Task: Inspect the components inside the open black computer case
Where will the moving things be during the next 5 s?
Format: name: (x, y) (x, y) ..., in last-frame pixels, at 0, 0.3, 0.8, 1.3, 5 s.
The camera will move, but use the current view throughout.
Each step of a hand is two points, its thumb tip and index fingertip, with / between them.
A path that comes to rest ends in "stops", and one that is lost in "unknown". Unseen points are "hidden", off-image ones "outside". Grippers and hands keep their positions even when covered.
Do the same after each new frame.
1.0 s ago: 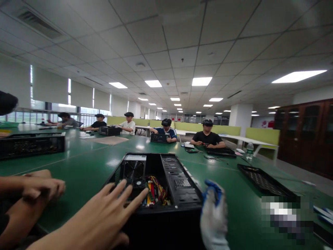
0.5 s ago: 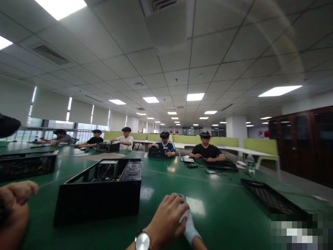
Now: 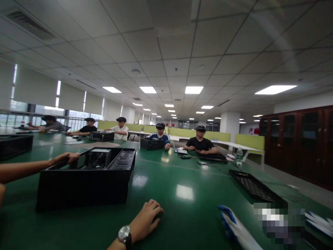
open black computer case: (152, 144) (152, 144) (173, 164) (178, 170) (90, 176)
left hand: (157, 220)/(163, 214) (159, 221)/(165, 217) (178, 169)/(177, 161) (174, 175)/(170, 171) (162, 219)/(166, 215)
right hand: (227, 210)/(219, 208) (227, 210)/(220, 210) (222, 211)/(219, 211) (229, 208)/(226, 207) (252, 207)/(243, 215)

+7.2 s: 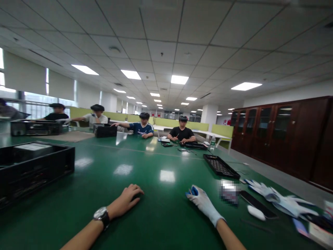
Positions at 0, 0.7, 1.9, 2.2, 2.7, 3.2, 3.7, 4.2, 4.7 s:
open black computer case: (106, 131) (106, 131) (106, 131) (106, 131) (106, 131) (106, 131) (106, 131) (106, 131) (141, 151)
left hand: (139, 199)/(144, 195) (138, 200)/(143, 196) (138, 201)/(143, 197) (138, 201)/(143, 197) (138, 200)/(143, 197) (138, 201)/(143, 197) (138, 201)/(143, 197) (139, 200)/(143, 198) (135, 143)/(133, 142)

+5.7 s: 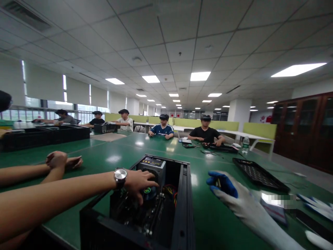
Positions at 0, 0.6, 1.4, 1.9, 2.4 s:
open black computer case: (146, 205) (134, 196) (140, 195) (143, 195) (152, 186)
left hand: (140, 209)/(159, 189) (144, 209)/(161, 191) (141, 192)/(159, 201) (142, 182)/(154, 193) (125, 188)/(138, 199)
right hand: (207, 189)/(204, 178) (171, 185)/(162, 175) (176, 183)/(166, 171) (151, 189)/(149, 181) unknown

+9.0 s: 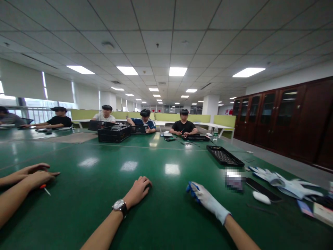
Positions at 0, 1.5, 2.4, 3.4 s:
open black computer case: (138, 130) (138, 130) (138, 130) (147, 150)
left hand: (148, 187)/(152, 186) (148, 187)/(151, 186) (152, 173)/(153, 171) (151, 151)/(147, 151)

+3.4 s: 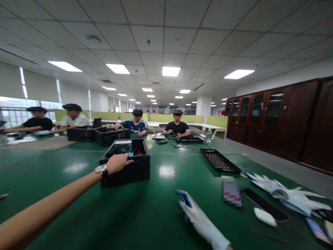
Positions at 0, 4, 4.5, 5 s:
open black computer case: (126, 162) hidden hidden outside
open black computer case: (112, 135) hidden (128, 157) (109, 240)

